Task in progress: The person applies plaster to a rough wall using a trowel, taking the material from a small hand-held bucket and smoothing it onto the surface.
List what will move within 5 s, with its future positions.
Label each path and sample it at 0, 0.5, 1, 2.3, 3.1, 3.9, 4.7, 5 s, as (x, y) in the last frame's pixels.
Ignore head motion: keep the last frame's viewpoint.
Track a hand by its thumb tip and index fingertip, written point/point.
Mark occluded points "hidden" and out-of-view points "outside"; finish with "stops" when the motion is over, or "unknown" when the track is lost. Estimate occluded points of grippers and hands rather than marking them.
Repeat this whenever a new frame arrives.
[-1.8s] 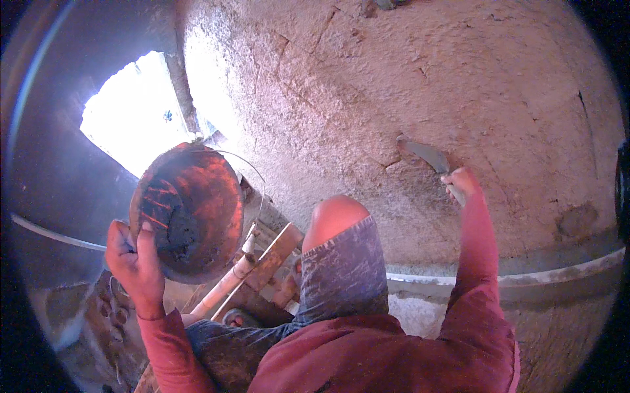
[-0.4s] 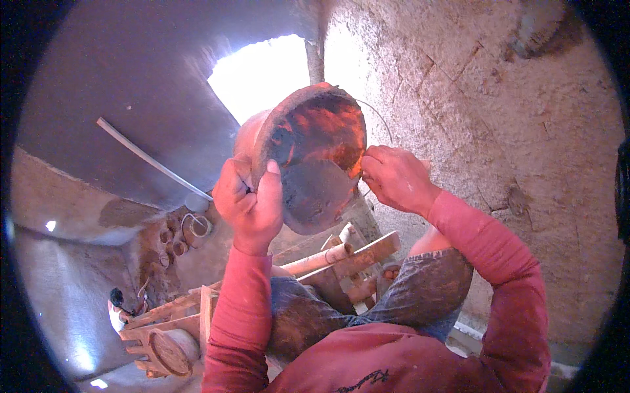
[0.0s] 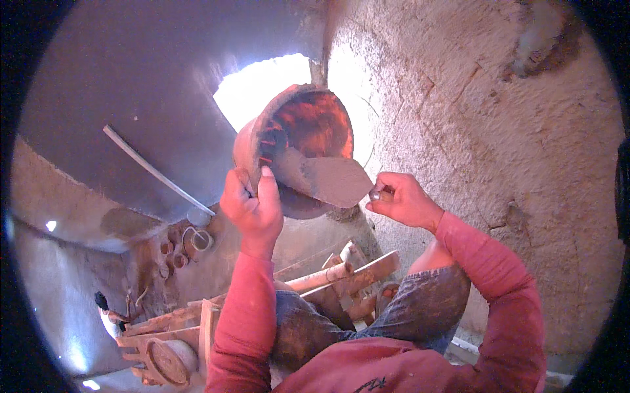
pointed metal trowel: (343, 183) (374, 164) (470, 201) (519, 227) (370, 181) (324, 219) (346, 150) (305, 204)
small orange plaster bucket: (295, 151) (316, 165) (320, 177) (323, 190) (339, 177) (314, 190) (286, 160) (276, 170)
left hand: (266, 169)/(259, 177) (291, 184)/(285, 185) (276, 174)/(266, 192) (277, 185)/(265, 201) (313, 180)/(298, 193) (298, 211)/(285, 217) (280, 183)/(265, 198) (273, 187)/(262, 198)
right hand: (371, 207)/(382, 198) (396, 191)/(407, 184) (471, 230)/(476, 221) (521, 254)/(525, 261) (402, 205)/(411, 205) (344, 223)/(351, 234) (373, 169)/(383, 173) (327, 209)/(344, 216)

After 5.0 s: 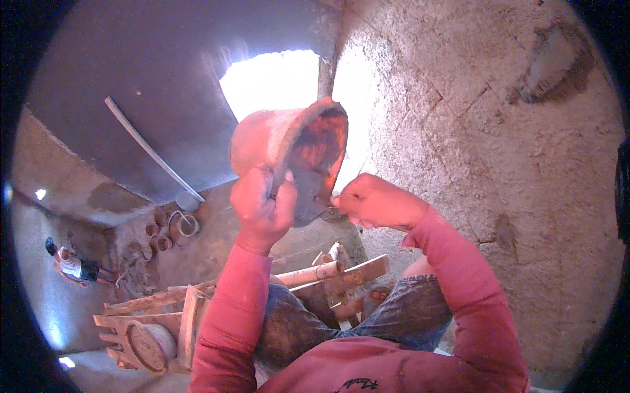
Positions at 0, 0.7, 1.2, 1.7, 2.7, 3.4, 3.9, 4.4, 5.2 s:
pointed metal trowel: (312, 196) (355, 157) (339, 185) (467, 194) (435, 164) (352, 152) (481, 121) (470, 134) (426, 147)
small orange plaster bucket: (291, 157) (301, 147) (315, 142) (292, 157) (276, 168) (262, 165) (198, 198) (229, 250) (224, 246)
left hand: (286, 174)/(274, 185) (291, 168)/(279, 181) (275, 150)/(268, 163) (260, 150)/(255, 168) (235, 154)/(229, 169) (224, 160)/(220, 171) (164, 209)/(164, 220) (207, 249)/(203, 261) (208, 245)/(209, 244)
right hand: (334, 204)/(349, 213) (383, 169)/(395, 177) (377, 196)/(390, 208) (514, 225)/(515, 215) (463, 197)/(466, 193) (375, 202)/(381, 193) (464, 168)/(471, 163) (466, 178)/(470, 173) (427, 191)/(434, 185)

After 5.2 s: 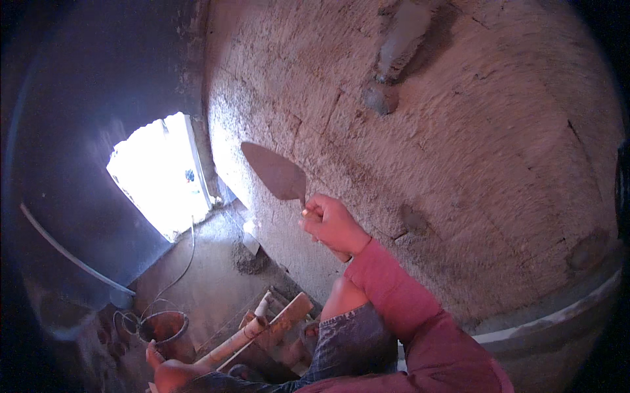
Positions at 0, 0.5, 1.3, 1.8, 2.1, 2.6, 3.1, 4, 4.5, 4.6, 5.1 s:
pointed metal trowel: (285, 181) (293, 180) (269, 181) (281, 182) (269, 184) (275, 189) (252, 202) (209, 212) (352, 230) (364, 250) (351, 274)
small orange plaster bucket: (166, 335) (145, 302) (186, 292) stops
small orange plaster bucket: hidden hidden hidden hidden outside outside hidden (175, 390) (249, 316) (267, 303) (293, 296)
left hand: (148, 340)/(150, 338) (131, 322)/(133, 317) outside outside outside (135, 378)/(142, 378) outside outside (239, 291)/(244, 303) (260, 278)/(262, 292) (276, 278)/(284, 288)
right hand: (302, 223)/(308, 215) (311, 223)/(317, 214) (301, 216)/(298, 204) (308, 214)/(306, 198) (292, 218)/(295, 211) (299, 228)/(303, 220) (277, 229)/(277, 220) (261, 238)/(255, 219) (387, 265)/(388, 256) (398, 282)/(400, 273) (383, 277)/(390, 273)

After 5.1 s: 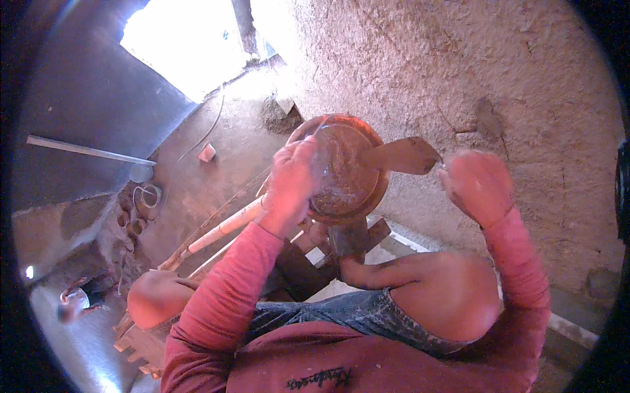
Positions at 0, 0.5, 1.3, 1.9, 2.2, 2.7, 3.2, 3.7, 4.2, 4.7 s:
pointed metal trowel: (412, 156) (362, 189) (386, 154) (362, 184) (372, 162) (372, 164) (353, 177) (366, 163) (366, 159) (377, 146)
small orange plaster bucket: (337, 169) (323, 175) (317, 173) (314, 164) (317, 158) (316, 166) (323, 158) (363, 118) (373, 115) (368, 107)
left hand: (312, 138)/(320, 154) (279, 147)/(289, 165) (277, 146)/(288, 162) (276, 144)/(287, 162) (274, 145)/(282, 162) (277, 143)/(287, 162) (278, 150)/(282, 160) (266, 153)/(271, 169) (262, 155)/(262, 173) (265, 152)/(271, 168)
right hand: (451, 175)/(460, 174) (386, 192)/(397, 191) (423, 163)/(438, 158) (394, 193)/(409, 195) (407, 177)/(416, 171) (402, 166)/(415, 164) (394, 189)/(406, 190) (406, 186)/(414, 184) (406, 181)/(415, 181) (416, 165)/(426, 164)

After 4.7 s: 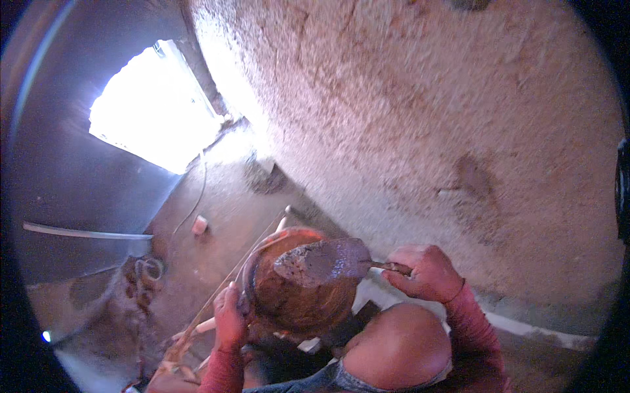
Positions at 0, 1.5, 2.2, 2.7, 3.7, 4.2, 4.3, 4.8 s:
pointed metal trowel: (341, 261) (440, 155) (327, 293) (323, 271) (333, 261) (333, 281) (337, 269) (366, 173)
left hand: (231, 281)/(241, 296) (236, 276)/(249, 282) (241, 272)/(256, 284) (237, 275)/(247, 289) (239, 277)/(250, 288) (238, 273)/(251, 286) (243, 271)/(259, 278) (235, 275)/(241, 291)
right hand: (387, 275)/(399, 267) (510, 201)/(520, 203) (359, 294)/(369, 287) (390, 289)/(396, 275) (365, 269)/(375, 268) (378, 287)/(384, 279) (381, 282)/(387, 275) (407, 188)/(404, 191)

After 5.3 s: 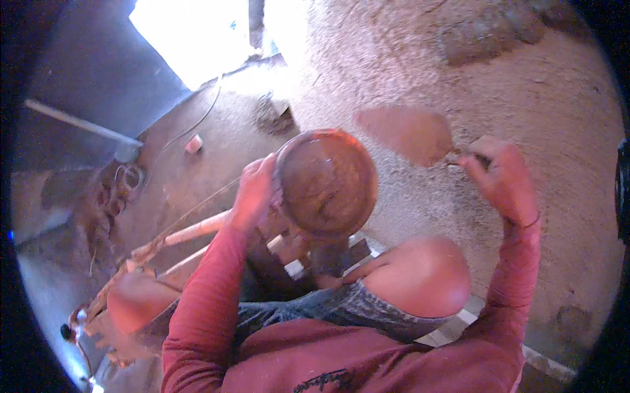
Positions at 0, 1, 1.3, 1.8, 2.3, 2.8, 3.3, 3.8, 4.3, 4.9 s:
pointed metal trowel: (422, 137) (355, 172) (401, 120) (419, 139) (349, 195) (357, 168) (483, 73) (376, 154) (392, 158) (355, 189)
right hand: (470, 157)/(478, 161) (395, 192)/(402, 188) (421, 136)/(421, 142) (464, 160)/(472, 159) (381, 196)/(391, 193) (399, 188)/(405, 185) (493, 101)/(489, 98) (408, 169)/(419, 166) (426, 172)/(439, 171) (391, 204)/(396, 203)

